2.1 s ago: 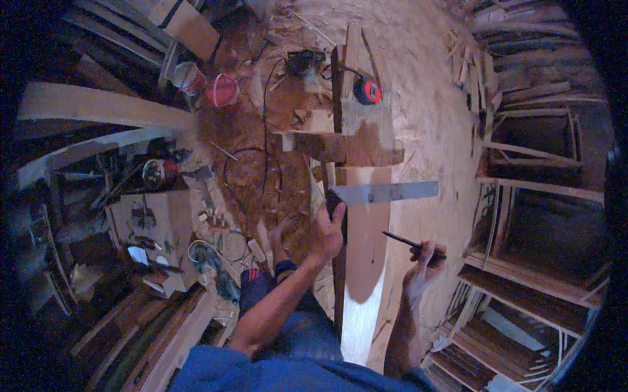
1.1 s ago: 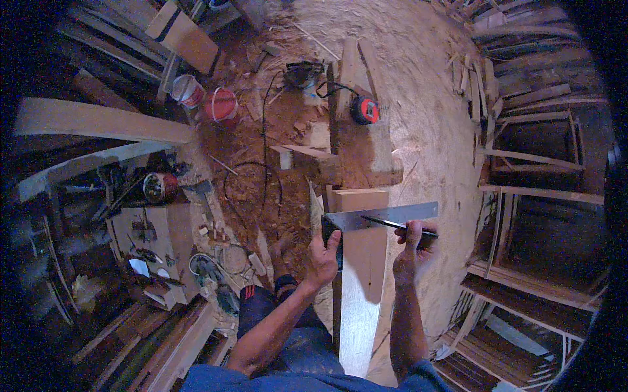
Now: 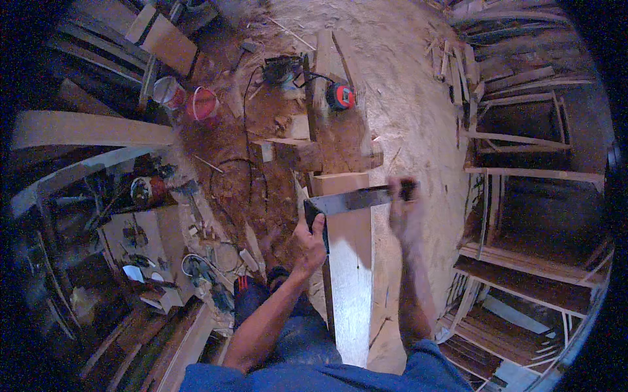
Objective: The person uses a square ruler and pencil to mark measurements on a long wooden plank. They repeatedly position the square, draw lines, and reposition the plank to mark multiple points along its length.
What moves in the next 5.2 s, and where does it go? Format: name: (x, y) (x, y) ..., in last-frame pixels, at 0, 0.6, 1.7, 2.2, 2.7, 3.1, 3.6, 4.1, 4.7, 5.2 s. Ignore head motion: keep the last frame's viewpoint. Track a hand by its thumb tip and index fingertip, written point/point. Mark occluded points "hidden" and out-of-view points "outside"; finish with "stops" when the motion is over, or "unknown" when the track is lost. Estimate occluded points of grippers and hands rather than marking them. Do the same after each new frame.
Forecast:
metal try square with black handle: (345, 203) (347, 219) (347, 220) (347, 218) (346, 242) (373, 336) (371, 381) (347, 387) (350, 374) (353, 373)
black pencil: (388, 187) (412, 206) (389, 206) (382, 206) (348, 302) (360, 377) hidden hidden hidden hidden
left hand: (324, 212)/(317, 212) (325, 231)/(320, 229) (327, 231)/(316, 220) (325, 230)/(316, 227) (316, 259)/(307, 250) (349, 350)/(344, 342) outside/(352, 391) outside/(339, 390) (321, 377)/(345, 381) (326, 376)/(348, 382)
right hand: (390, 180)/(389, 185) (428, 201)/(424, 205) (403, 199)/(400, 204) (377, 200)/(379, 207) (357, 297)/(354, 301) (377, 374)/(365, 369) outside/(344, 388) (329, 391)/(328, 388) (328, 377)/(327, 373) (333, 372)/(331, 367)

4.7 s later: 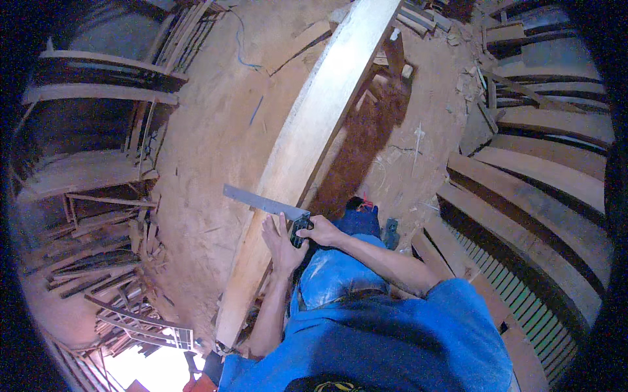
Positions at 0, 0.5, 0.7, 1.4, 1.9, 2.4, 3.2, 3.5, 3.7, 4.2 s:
metal try square with black handle: (275, 207) (270, 205) (273, 200) (273, 197) (273, 197) (273, 192) (269, 189) (275, 194) (277, 191) (314, 133)
black pencil: hidden hidden hidden hidden hidden (295, 191) (292, 194) (337, 188) (340, 185) (351, 176)
right hand: (298, 234)/(298, 231) (291, 230)/(292, 230) (292, 225)/(294, 228) (292, 220)/(294, 220) (292, 220)/(294, 215) (294, 192)/(296, 189) (285, 194)/(289, 191) (324, 189)/(328, 192) (311, 206)/(317, 206) (335, 160)/(338, 165)

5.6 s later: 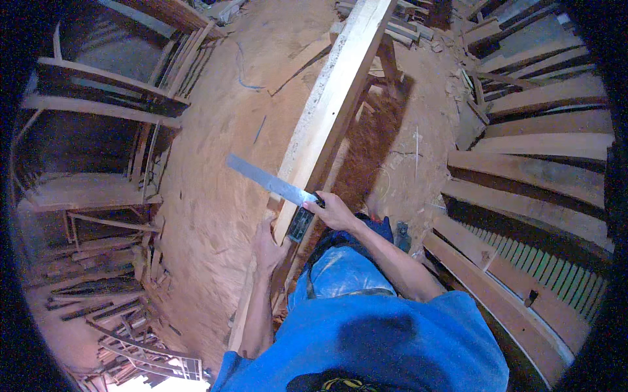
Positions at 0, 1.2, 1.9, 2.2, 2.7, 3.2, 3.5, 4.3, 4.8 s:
metal try square with black handle: (281, 187) (281, 186) (279, 180) (280, 180) (284, 180) (260, 226) (286, 233) (295, 231) (295, 230)
black pencil: (320, 200) hidden (307, 179) (309, 172) (350, 169) (372, 160) (366, 152) (335, 139) (338, 155)
long pale wooden plank: (302, 176) (303, 177) (308, 177) (308, 175) (317, 175) (312, 193) stops
left hand: (292, 236)/(275, 214) (308, 226)/(294, 196) (315, 223)/(300, 196) (315, 223)/(302, 195) (313, 217)/(301, 197) (270, 255)/(268, 256) (269, 270)/(263, 272) (287, 258)/(267, 269) (288, 257)/(270, 268)
right hand: (306, 204)/(312, 200) (298, 210)/(295, 211) (305, 182)/(303, 177) (308, 175)/(309, 173) (344, 168)/(349, 169) (366, 150)/(367, 160) (353, 153)/(356, 156) (329, 128)/(332, 145) (324, 161)/(319, 152)

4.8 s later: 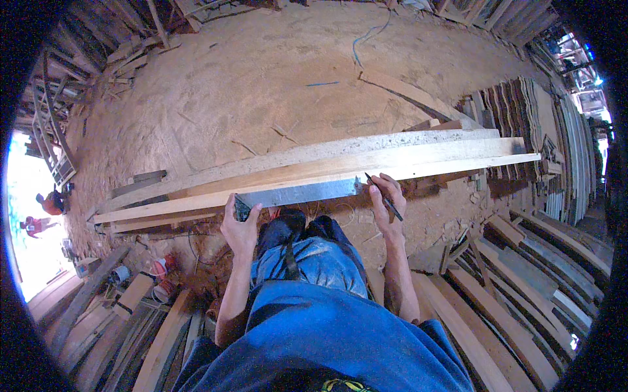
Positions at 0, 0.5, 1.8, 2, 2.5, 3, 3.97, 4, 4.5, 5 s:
metal try square with black handle: (286, 195) (288, 194) (280, 196) (279, 197) (281, 197) (281, 198) (282, 200) (282, 201) (332, 197) (351, 196)
black pencil: (384, 197) (383, 199) (353, 169) (354, 168) (356, 168) (354, 169) (365, 174) (373, 174) (367, 225) (370, 223)
right hand: (373, 188)/(376, 178) (369, 189)/(373, 187) (329, 166)/(342, 174) (331, 167)/(341, 175) (332, 167)/(343, 175) (332, 165)/(343, 176) (346, 163)/(353, 175) (353, 161)/(358, 174) (353, 222)/(354, 225) (358, 221)/(356, 225)

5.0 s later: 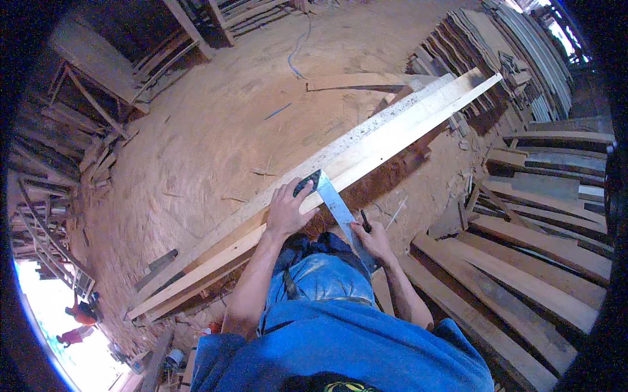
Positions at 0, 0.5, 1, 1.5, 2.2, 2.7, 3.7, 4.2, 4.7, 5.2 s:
metal try square with black handle: (336, 206) (332, 204) (330, 204) (330, 204) (333, 204) (322, 209) (301, 220) (304, 224) stops
black pencil: (365, 221) (347, 189) (350, 187) (350, 187) (356, 186) (349, 191) (316, 217) (320, 216) (323, 210) (324, 209)
right hand: (353, 225)/(354, 229) (342, 196)/(347, 195) (336, 197)/(337, 201) (335, 196)/(336, 202) (342, 191)/(345, 195) (341, 187)/(338, 183) (306, 219)/(307, 219) (310, 220)/(312, 223) (308, 215)/(310, 216) (307, 215)/(310, 219)

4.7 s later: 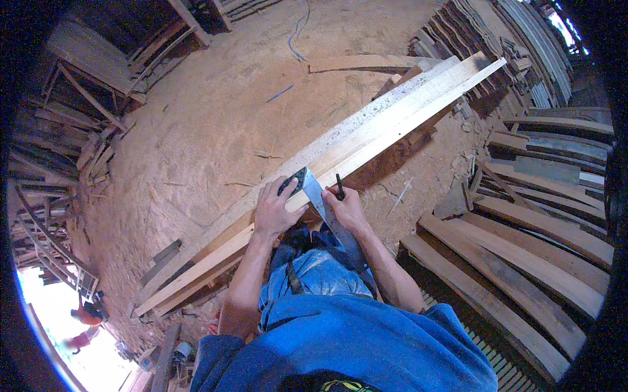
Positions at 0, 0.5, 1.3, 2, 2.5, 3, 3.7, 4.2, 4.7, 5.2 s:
metal try square with black handle: (322, 204) (322, 204) (324, 203) (318, 196) (418, 249) (411, 209) (460, 171) (448, 164) (446, 137) (442, 140)
black pencil: (339, 187) (341, 187) (339, 186) (336, 208) (405, 271) (408, 233) (462, 192) (452, 185) (450, 156) (445, 162)
long pale wooden plank: (328, 180) (328, 180) (328, 180) (328, 180) (332, 172) (372, 133) (388, 102) (397, 100) (401, 108) (403, 100)
left hand: (304, 207)/(296, 179) (305, 208)/(296, 180) (305, 208)/(297, 180) (303, 206)/(294, 177) (294, 211)/(288, 186) (313, 184)/(306, 158) (306, 164)/(290, 150) (316, 179)/(299, 138) (313, 192)/(303, 157) (318, 174)/(311, 152)
right hand: (325, 193)/(326, 195) (324, 193)/(326, 198) (331, 183)/(331, 179) (333, 215)/(337, 209) (404, 263)/(404, 266) (399, 230)/(409, 227) (456, 190)/(460, 186) (445, 182)/(447, 182) (443, 153)/(448, 149) (437, 157)/(440, 155)

